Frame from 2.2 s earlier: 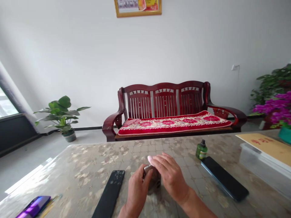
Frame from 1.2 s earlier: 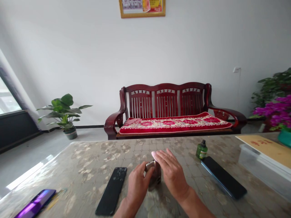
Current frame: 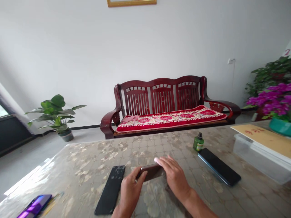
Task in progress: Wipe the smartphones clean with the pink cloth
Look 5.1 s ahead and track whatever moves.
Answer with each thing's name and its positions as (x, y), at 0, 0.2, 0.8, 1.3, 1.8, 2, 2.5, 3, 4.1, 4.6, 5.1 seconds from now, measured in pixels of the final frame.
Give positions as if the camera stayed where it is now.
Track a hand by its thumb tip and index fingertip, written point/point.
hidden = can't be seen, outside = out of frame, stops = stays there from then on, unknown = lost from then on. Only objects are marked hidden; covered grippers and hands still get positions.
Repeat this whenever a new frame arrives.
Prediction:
rose-gold smartphone: (151, 173) (151, 172) (157, 176) (160, 175) (162, 170) stops
pink cloth: (157, 160) (161, 158) (165, 159) (159, 155) (166, 156) (167, 160) (162, 174) (160, 178) (159, 179) (164, 176) (157, 166)
left hand: (145, 171)/(145, 172) (144, 173)/(144, 173) (152, 191)/(156, 184) (166, 193)/(171, 186) (171, 189)/(173, 183) (168, 191)/(172, 187) (157, 200)/(163, 192) (159, 202)/(164, 194) (160, 205)/(164, 195) (158, 206)/(164, 194) (157, 207)/(164, 193)
right hand: (166, 166)/(156, 159) (170, 165)/(159, 159) (168, 159)/(163, 157) (163, 157)/(158, 155) (167, 155)/(164, 153) (170, 163)/(165, 160) (172, 182)/(159, 172) (171, 187)/(157, 176) (170, 185)/(155, 176) (175, 183)/(160, 172) (165, 169)/(155, 169)

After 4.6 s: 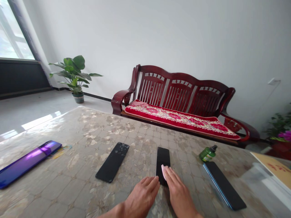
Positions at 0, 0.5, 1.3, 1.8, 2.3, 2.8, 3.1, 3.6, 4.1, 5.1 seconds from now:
rose-gold smartphone: (163, 164) (163, 164) (163, 164) (163, 164) (163, 164) (163, 164) (163, 164) (160, 159) (160, 159) (162, 158)
pink cloth: (164, 171) (161, 159) (162, 158) (162, 167) (163, 170) (163, 166) (163, 172) (162, 167) (161, 168) (169, 166)
left hand: (153, 195)/(161, 187) (152, 195)/(161, 186) (151, 194)/(161, 186) (153, 195)/(162, 187) (152, 196)/(161, 187) (153, 197)/(161, 187) (153, 191)/(160, 192) (152, 175)/(157, 174) (153, 170)/(166, 153) (155, 165)/(162, 148)
right hand: (173, 181)/(162, 166) (170, 166)/(159, 161) (165, 172)/(159, 158) (162, 184)/(158, 167) (166, 186)/(159, 170) (168, 178)/(158, 165) (168, 185)/(159, 172) (167, 178)/(157, 168) (167, 178)/(159, 171) (176, 171)/(168, 169)

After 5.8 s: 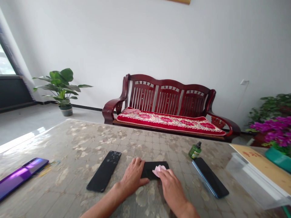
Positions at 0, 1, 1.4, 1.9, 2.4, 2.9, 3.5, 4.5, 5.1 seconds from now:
rose-gold smartphone: (151, 170) (151, 170) (152, 170) (151, 170) (151, 170) (153, 170) (154, 169) (156, 172) (157, 172)
pink cloth: (159, 170) (156, 165) (157, 165) (154, 164) (155, 164) (156, 163) (164, 154) (149, 163) (147, 164)
left hand: (146, 180)/(146, 164) (146, 181)/(146, 166) (147, 181)/(146, 166) (147, 181)/(146, 166) (146, 181)/(146, 165) (141, 182)/(144, 164) (141, 180)/(143, 164) (142, 181)/(147, 172) (144, 178)/(145, 173)
right hand: (165, 177)/(154, 169) (161, 169)/(153, 161) (162, 169)/(155, 161) (159, 168)/(151, 161) (161, 167)/(153, 160) (161, 166)/(153, 160) (166, 159)/(161, 152) (154, 171)/(146, 161) (149, 174)/(142, 162)

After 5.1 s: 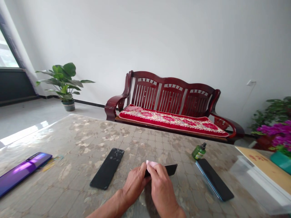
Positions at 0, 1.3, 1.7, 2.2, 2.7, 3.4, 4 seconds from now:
rose-gold smartphone: (160, 171) (159, 178) (159, 177) (154, 188) (152, 187) (158, 183) (163, 183)
pink cloth: (151, 163) (176, 183) (166, 169) (157, 185) (153, 175) (157, 166) (163, 168)
left hand: (147, 177)/(149, 172) (143, 172)/(149, 171) (140, 170)/(148, 167) (146, 171)/(153, 167) (143, 178)/(146, 166) (156, 182)/(150, 162) (164, 214)/(160, 179)
right hand: (153, 174)/(146, 162) (177, 180)/(171, 179) (167, 169)/(163, 167) (160, 187)/(154, 181) (157, 181)/(148, 175) (159, 172)/(152, 167) (167, 173)/(159, 167)

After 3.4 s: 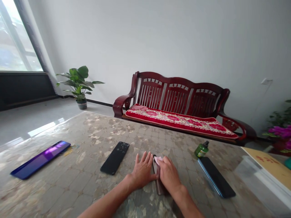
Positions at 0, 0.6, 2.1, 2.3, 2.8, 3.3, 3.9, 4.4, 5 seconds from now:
pink cloth: (159, 160) (164, 162) (165, 160) (163, 164) (164, 166) (164, 165) (164, 167) (165, 164) (163, 160)
left hand: (157, 174)/(153, 156) (164, 202)/(161, 171) (156, 194)/(162, 173) (156, 195)/(162, 173) (158, 195)/(163, 172) (158, 195)/(163, 172) (156, 195)/(162, 174) (160, 199)/(160, 177) (158, 200)/(160, 177)
right hand: (161, 165)/(154, 160) (168, 166)/(161, 161) (169, 166)/(162, 161) (169, 170)/(161, 165) (170, 171)/(162, 165) (170, 170)/(161, 165) (169, 171)/(161, 165) (169, 170)/(161, 162) (166, 164)/(159, 159)

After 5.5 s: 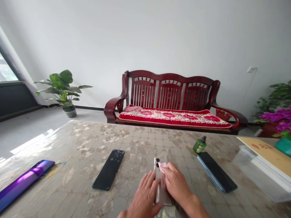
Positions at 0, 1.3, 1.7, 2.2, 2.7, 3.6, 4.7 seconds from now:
pink cloth: (163, 167) (163, 160) (163, 168) (162, 168) (164, 170) (160, 170) (163, 174)
left hand: (158, 204)/(161, 182) (157, 202)/(163, 198) (157, 203)/(162, 199) (162, 204)/(157, 199) (160, 198)/(158, 192) (153, 190)/(160, 190) (165, 197)/(168, 184)
right hand: (165, 170)/(157, 165) (160, 165)/(158, 160) (163, 171)/(158, 168) (164, 171)/(157, 166) (166, 171)/(162, 168) (166, 173)/(159, 171) (170, 178)/(162, 178)

